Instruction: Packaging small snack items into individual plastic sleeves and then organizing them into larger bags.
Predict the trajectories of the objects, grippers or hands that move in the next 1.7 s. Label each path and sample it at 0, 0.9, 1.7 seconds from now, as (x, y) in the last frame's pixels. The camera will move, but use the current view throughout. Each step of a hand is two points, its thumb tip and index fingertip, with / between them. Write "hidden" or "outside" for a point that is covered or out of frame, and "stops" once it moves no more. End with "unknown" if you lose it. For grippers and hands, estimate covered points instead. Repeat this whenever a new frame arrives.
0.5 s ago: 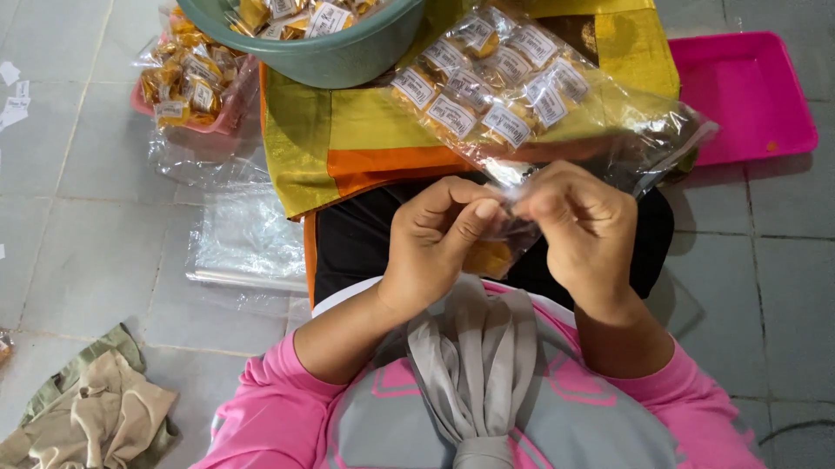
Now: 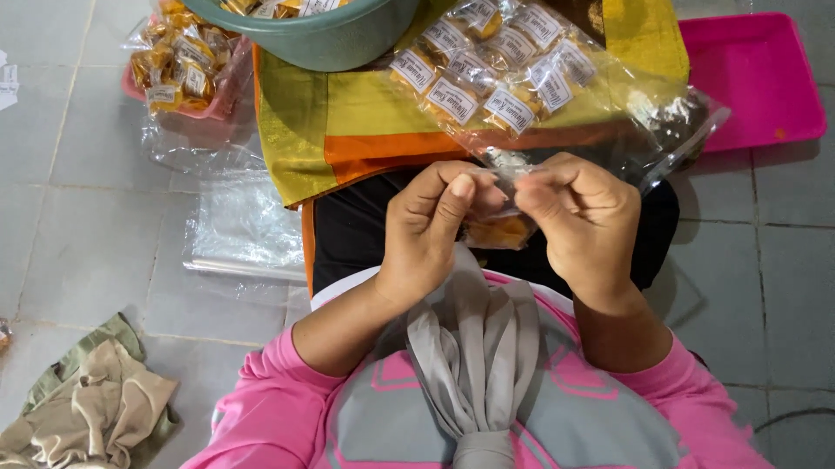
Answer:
small clear plastic sleeve with orange snack: (498, 219) (490, 197) (508, 227)
left hand: (468, 178)/(491, 181) (472, 177)/(475, 174) (496, 206)/(500, 208)
right hand: (517, 186)/(520, 191) (507, 176)/(504, 172) (510, 190)/(512, 191)

